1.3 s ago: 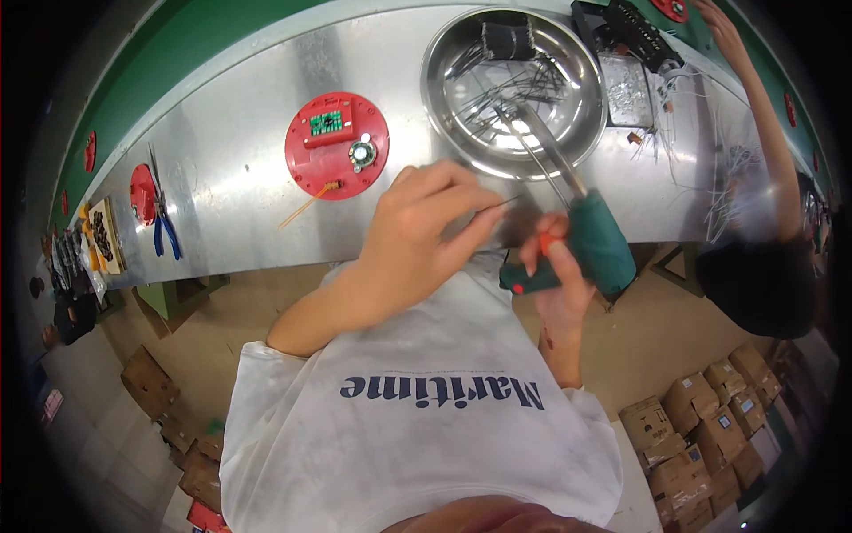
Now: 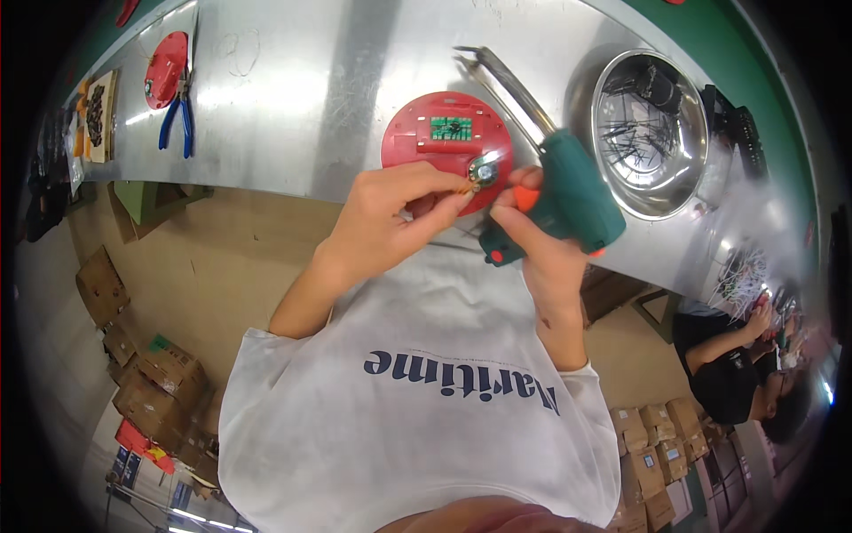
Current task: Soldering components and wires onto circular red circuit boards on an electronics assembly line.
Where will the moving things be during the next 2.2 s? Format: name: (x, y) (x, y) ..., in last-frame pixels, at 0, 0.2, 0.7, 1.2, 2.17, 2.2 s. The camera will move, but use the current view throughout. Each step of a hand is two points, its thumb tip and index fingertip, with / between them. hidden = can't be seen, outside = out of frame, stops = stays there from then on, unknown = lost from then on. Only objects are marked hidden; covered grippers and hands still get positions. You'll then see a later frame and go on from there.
green soldering gun: (570, 189) (558, 182) (561, 179) (558, 172) (601, 257) (601, 257)
thin yellow wire: (466, 191) (468, 209) (467, 211) (472, 205) (407, 190) (407, 189)
left hand: (459, 194)/(461, 185) (461, 219)/(468, 208) (469, 224)/(478, 206) (468, 218)/(476, 206) (450, 171)/(448, 169) (451, 171)/(448, 169)
right hand: (503, 216)/(530, 172) (489, 206)/(512, 166) (494, 201)/(515, 167) (504, 195)/(512, 166) (556, 262)/(556, 251) (557, 264)/(557, 252)

